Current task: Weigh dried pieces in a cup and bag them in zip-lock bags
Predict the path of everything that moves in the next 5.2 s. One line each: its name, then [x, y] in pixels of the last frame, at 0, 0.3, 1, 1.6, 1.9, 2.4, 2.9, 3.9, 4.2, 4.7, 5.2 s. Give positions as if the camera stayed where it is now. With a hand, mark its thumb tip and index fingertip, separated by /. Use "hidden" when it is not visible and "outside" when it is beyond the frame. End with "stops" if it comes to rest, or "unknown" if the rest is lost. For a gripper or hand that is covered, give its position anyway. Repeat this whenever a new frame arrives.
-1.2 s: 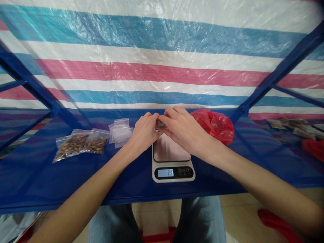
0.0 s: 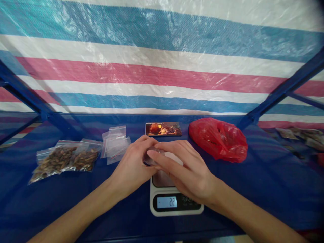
small clear plastic cup: [169, 158] [186, 134] [188, 128] [173, 155] [172, 159] [199, 145] [201, 155] stops
clear zip-lock bag of dried pieces: [149, 158] [140, 145] [129, 142] [135, 149] [135, 148] [131, 146] [140, 150] [149, 158] [159, 170] [159, 178] [167, 188]
left hand: [155, 160]/[160, 156] [154, 146]/[149, 142] [142, 133]/[145, 135] [146, 142]/[142, 125] [145, 136]/[137, 130] [142, 133]/[138, 129] [149, 139]/[141, 119] [147, 137]/[150, 142] [152, 148]/[154, 157] [153, 157]/[157, 165] [164, 174]/[168, 182]
right hand: [163, 165]/[149, 156] [193, 137]/[195, 128] [193, 128]/[191, 120] [170, 159]/[174, 160] [169, 163]/[178, 160] [197, 148]/[201, 149] [186, 141]/[187, 139] [159, 147]/[162, 153] [168, 168]/[174, 169] [167, 180]/[184, 176] [160, 190]/[179, 190]

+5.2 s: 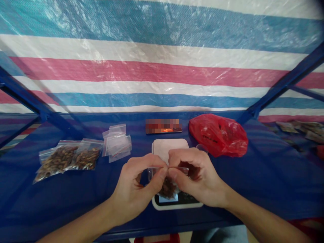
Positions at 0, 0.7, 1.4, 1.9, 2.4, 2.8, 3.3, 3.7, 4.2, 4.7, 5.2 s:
clear zip-lock bag of dried pieces: [168, 184] [164, 184] [162, 186] [154, 177] [171, 199] [180, 195] [163, 175] [89, 143] [91, 143] [94, 143] [97, 144]
left hand: [164, 170]/[169, 178] [159, 163]/[172, 172] [166, 172]/[167, 177] [163, 170]/[161, 176] [168, 190]/[147, 206] [167, 181]/[165, 190] [163, 167]/[159, 177] [90, 124]/[85, 136] [84, 129]/[84, 127] [126, 120]/[131, 121] [141, 136]/[146, 140]
right hand: [161, 186]/[180, 185] [171, 169]/[177, 175] [169, 170]/[176, 179] [162, 182]/[167, 183] [184, 179]/[173, 193] [179, 177]/[175, 186] [171, 171]/[169, 178] [212, 188]/[200, 186] [209, 209]/[194, 193] [226, 194]/[211, 183] [215, 159]/[209, 143]

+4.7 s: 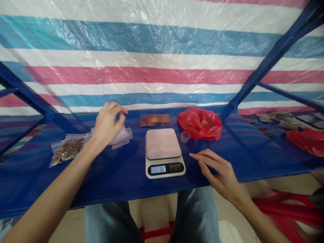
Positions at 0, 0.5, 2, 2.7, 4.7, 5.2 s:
small clear plastic cup: [185, 137] [185, 137] hidden [190, 144] stops
left hand: [123, 113]/[127, 115] [136, 127]/[141, 130] [138, 127]/[147, 128] [138, 128]/[146, 129] [137, 128]/[143, 131] [137, 128]/[143, 131]
right hand: [199, 162]/[189, 156] [194, 140]/[189, 129] unknown

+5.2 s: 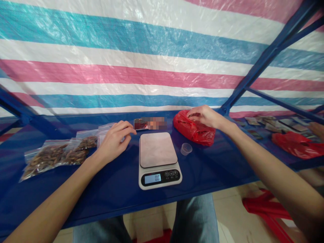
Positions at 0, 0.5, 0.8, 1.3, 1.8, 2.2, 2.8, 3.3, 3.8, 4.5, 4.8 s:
right hand: [191, 117]/[189, 120] [194, 140]/[192, 142] [188, 149]/[186, 153] [187, 150]/[187, 154] [187, 151]/[187, 155] [185, 150]/[185, 153] [196, 128]/[195, 131] [217, 128]/[207, 117] [199, 131]/[198, 133] [197, 127]/[193, 124] [198, 126]/[194, 126]

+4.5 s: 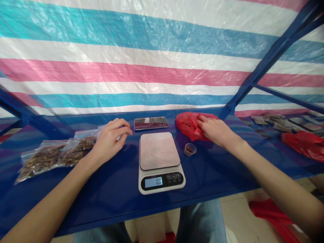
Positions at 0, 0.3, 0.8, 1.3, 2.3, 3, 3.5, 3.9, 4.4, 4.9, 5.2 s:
small clear plastic cup: [190, 149] [190, 149] [190, 149] [190, 149] [190, 149] [190, 149] [190, 149] [191, 145] [160, 149] stops
right hand: [201, 126]/[196, 124] [201, 126]/[197, 125] [200, 123]/[197, 127] [205, 112]/[202, 113] [189, 150]/[186, 151] [179, 151]/[179, 152] [193, 141]/[194, 143] [190, 149]/[187, 146] [162, 151]/[151, 131] [204, 129]/[202, 132] [192, 124]/[181, 118]

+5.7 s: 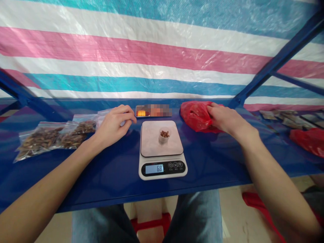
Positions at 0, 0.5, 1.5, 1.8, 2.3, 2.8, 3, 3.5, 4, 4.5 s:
red plastic bag: [201, 117] [202, 116] [207, 112] stops
small brown dried piece: hidden hidden hidden [159, 144] [159, 144] [159, 144] [158, 145] [163, 133] hidden hidden

